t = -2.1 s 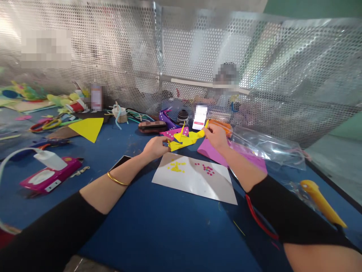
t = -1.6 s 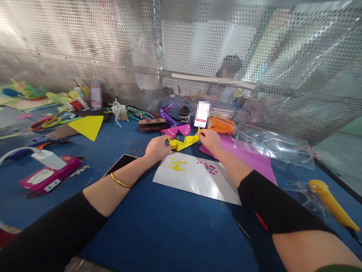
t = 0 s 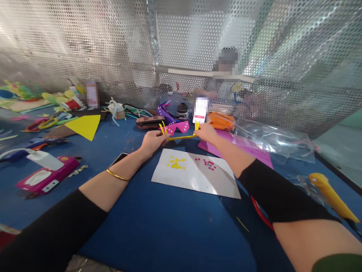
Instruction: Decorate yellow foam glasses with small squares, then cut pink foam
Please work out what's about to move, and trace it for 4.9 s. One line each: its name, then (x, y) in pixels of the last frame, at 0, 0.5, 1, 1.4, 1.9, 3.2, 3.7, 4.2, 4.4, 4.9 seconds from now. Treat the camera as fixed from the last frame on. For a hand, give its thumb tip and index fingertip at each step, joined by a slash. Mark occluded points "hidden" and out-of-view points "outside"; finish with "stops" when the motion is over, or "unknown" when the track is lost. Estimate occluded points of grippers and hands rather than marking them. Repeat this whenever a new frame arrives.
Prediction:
yellow foam glasses with pink squares: (180, 138) (177, 137) (176, 136) (176, 136) (174, 137) (200, 139) (200, 135) (213, 140) stops
red and yellow handled scissors: (260, 212) (260, 212) (260, 212) (260, 212) (260, 212) (260, 212) (260, 212) (264, 193) (263, 195) (270, 192)
left hand: (169, 134)/(168, 139) (163, 129)/(162, 131) (161, 128)/(161, 133) (164, 129)/(161, 134) (162, 132)/(162, 135) (180, 137)/(179, 130) (180, 134)/(180, 127) (210, 152)/(210, 144) (213, 153)/(213, 147) (212, 154)/(213, 149)

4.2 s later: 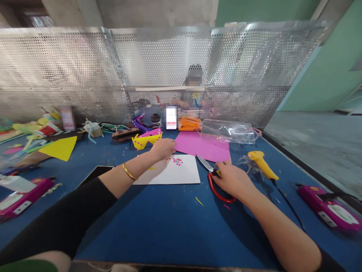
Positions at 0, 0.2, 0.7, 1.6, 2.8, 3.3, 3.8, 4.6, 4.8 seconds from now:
pink foam sheet: (203, 146) (203, 146) (203, 146) (203, 141) (208, 136) (209, 128) (206, 114) (212, 67) (213, 112)
red and yellow handled scissors: (215, 176) (215, 177) (219, 174) (236, 156) (222, 166) (221, 166) (222, 167) (221, 167) (222, 164)
left hand: (179, 152)/(179, 146) (182, 153)/(183, 148) (182, 154)/(183, 149) (180, 148)/(181, 142) (190, 122)/(187, 124) (193, 111)/(192, 117) (189, 96)/(186, 93) (167, 64)/(161, 63) (139, 112)/(141, 107)
right hand: (215, 174)/(217, 170) (220, 178)/(218, 175) (220, 175)/(221, 173) (233, 158)/(235, 151) (222, 171)/(224, 166) (222, 171)/(223, 166) (222, 171)/(223, 166) (221, 171)/(222, 165) (224, 168)/(225, 162)

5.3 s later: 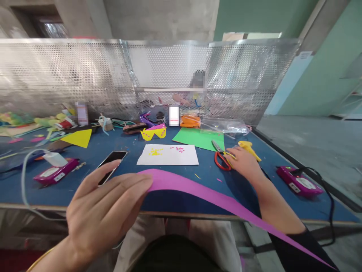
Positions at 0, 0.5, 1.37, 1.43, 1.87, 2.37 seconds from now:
pink foam sheet: (215, 198) (209, 209) (206, 252) (206, 252) (184, 232) (215, 202)
left hand: (140, 191)/(168, 174) (133, 205)/(146, 201) (152, 239)/(171, 230) (149, 238)/(166, 230) (138, 234)/(159, 228) (142, 162)/(144, 160)
right hand: (224, 153)/(224, 152) (246, 229)/(227, 202) unknown

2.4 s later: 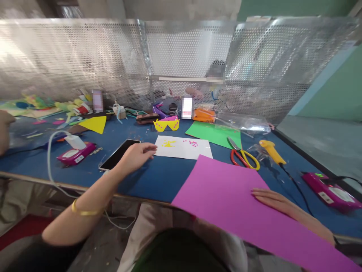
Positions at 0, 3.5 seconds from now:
left hand: (156, 151)/(158, 150) (174, 185)/(184, 165)

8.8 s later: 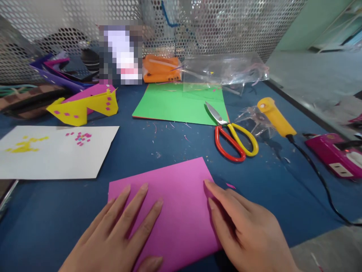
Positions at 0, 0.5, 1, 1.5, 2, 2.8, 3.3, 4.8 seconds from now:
pink foam sheet: (170, 212) (169, 213) (169, 212) (166, 218) (167, 224) (170, 229) (166, 218) (162, 233)
left hand: (157, 255)/(162, 206) (159, 244)/(163, 204) (162, 246)/(164, 202) outside/(162, 230) outside outside outside/(167, 268) outside/(195, 270)
right hand: (215, 204)/(205, 184) (206, 237)/(201, 200) outside/(167, 238) outside/(166, 249) outside/(166, 251) outside/(166, 250) outside/(172, 255) (220, 271)/(203, 245)

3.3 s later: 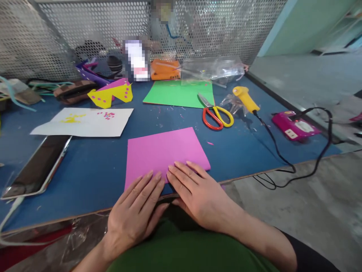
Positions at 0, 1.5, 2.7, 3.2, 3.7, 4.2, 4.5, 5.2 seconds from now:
pink foam sheet: (164, 157) (161, 158) (163, 171) (164, 175) (190, 159) (201, 145) (202, 147) (176, 183)
left hand: (162, 199)/(164, 181) (169, 189)/(180, 177) (128, 185)/(142, 173) (111, 184)/(130, 171) (125, 160)/(128, 159) (117, 152)/(117, 152) (111, 152)/(110, 155) (121, 187)/(133, 183)
right hand: (174, 197)/(167, 175) (195, 180)/(187, 172) (202, 169)/(187, 164) (208, 168)/(191, 163) (220, 160)/(208, 154) (213, 159)/(210, 153) (215, 158)/(211, 154) (210, 176)/(197, 170)

